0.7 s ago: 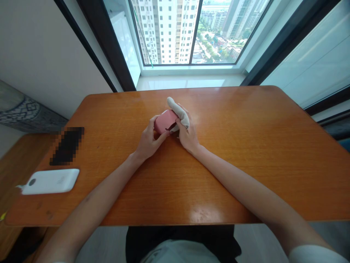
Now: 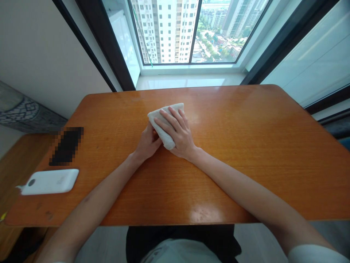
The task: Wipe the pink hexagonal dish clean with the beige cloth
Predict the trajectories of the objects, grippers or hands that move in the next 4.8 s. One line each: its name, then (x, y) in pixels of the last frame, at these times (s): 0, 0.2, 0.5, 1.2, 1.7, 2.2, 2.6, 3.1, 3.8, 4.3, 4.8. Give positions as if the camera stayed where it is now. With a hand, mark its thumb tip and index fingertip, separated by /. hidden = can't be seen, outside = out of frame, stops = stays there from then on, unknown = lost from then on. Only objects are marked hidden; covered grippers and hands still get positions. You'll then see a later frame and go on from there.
pink hexagonal dish: (164, 122) (163, 123) (163, 123) (163, 124) (162, 124) (161, 127) (160, 129) (160, 129) (160, 128) (163, 127) (166, 125)
beige cloth: (165, 124) (174, 115) (165, 125) (172, 118) (170, 119) (168, 123) (167, 124) (167, 124) (167, 123) (166, 125) (177, 117)
right hand: (164, 135)/(156, 119) (172, 123)/(170, 106) (164, 135)/(156, 119) (171, 125)/(166, 109) (170, 127)/(164, 111) (166, 132)/(160, 115) (165, 133)/(159, 116) (165, 132)/(159, 116) (164, 133)/(159, 116) (163, 135)/(157, 119) (176, 121)/(171, 106)

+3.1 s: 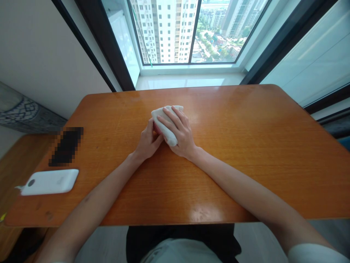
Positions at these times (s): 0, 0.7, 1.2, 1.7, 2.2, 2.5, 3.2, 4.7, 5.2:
pink hexagonal dish: (159, 129) (160, 128) (163, 127) (166, 125) (165, 127) (165, 126) (167, 123) (165, 122) (163, 123)
beige cloth: (166, 124) (166, 123) (165, 125) (177, 116) (173, 119) (175, 119) (180, 116) (179, 116) (175, 117)
right hand: (165, 132)/(159, 116) (164, 133)/(158, 116) (163, 135)/(156, 119) (175, 121)/(171, 106) (172, 124)/(167, 110) (173, 123)/(167, 110) (178, 117)/(170, 106) (176, 116)/(169, 106) (173, 121)/(165, 112)

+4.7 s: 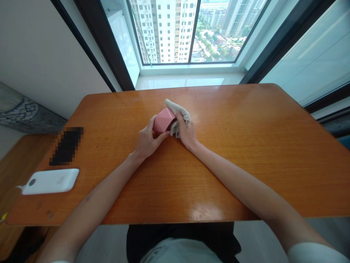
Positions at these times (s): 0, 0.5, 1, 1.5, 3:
pink hexagonal dish: (165, 121) (163, 123) (159, 126) hidden (158, 123)
beige cloth: (179, 115) (175, 116) (166, 122) (161, 123) (165, 117)
left hand: (170, 132)/(160, 118) (169, 132)/(160, 120) (168, 132)/(160, 121) (163, 131)/(158, 129) (164, 130)/(157, 120)
right hand: (176, 116)/(169, 106) (172, 120)/(165, 111) (166, 127)/(159, 115) (160, 134)/(151, 120) (164, 126)/(158, 110)

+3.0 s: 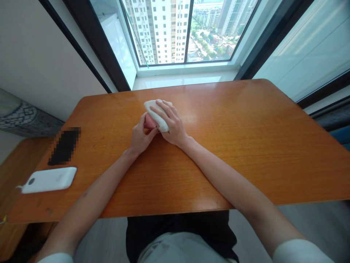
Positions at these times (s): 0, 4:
left hand: (158, 128)/(151, 118) (134, 121)/(130, 118)
right hand: (157, 123)/(151, 109) (160, 118)/(158, 104)

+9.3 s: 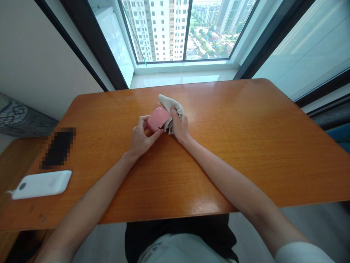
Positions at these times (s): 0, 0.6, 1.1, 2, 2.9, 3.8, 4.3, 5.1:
beige cloth: (172, 110) (164, 113) (166, 111) (171, 110) (165, 110) (161, 116) (172, 111) (162, 114)
right hand: (169, 110)/(163, 102) (163, 117)/(157, 106) (164, 116)/(158, 105) (168, 113)/(162, 100) (164, 116)/(158, 104) (159, 124)/(154, 107) (171, 107)/(165, 109) (163, 118)/(156, 106)

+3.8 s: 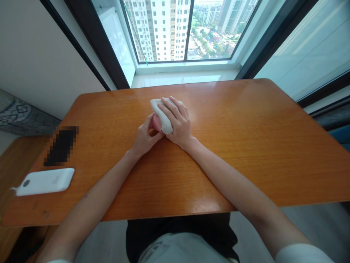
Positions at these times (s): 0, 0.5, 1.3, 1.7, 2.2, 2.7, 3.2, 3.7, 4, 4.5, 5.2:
beige cloth: (163, 115) (173, 110) (163, 113) (160, 116) (164, 113) (165, 111) (169, 108) (174, 109) (159, 116) (165, 111) (170, 109)
right hand: (161, 123)/(156, 106) (173, 107)/(167, 108) (165, 117)/(158, 105) (160, 122)/(153, 108) (163, 118)/(156, 105) (165, 116)/(159, 103) (169, 113)/(164, 100) (173, 109)/(167, 102) (160, 123)/(151, 109) (162, 120)/(155, 106) (168, 115)/(163, 101)

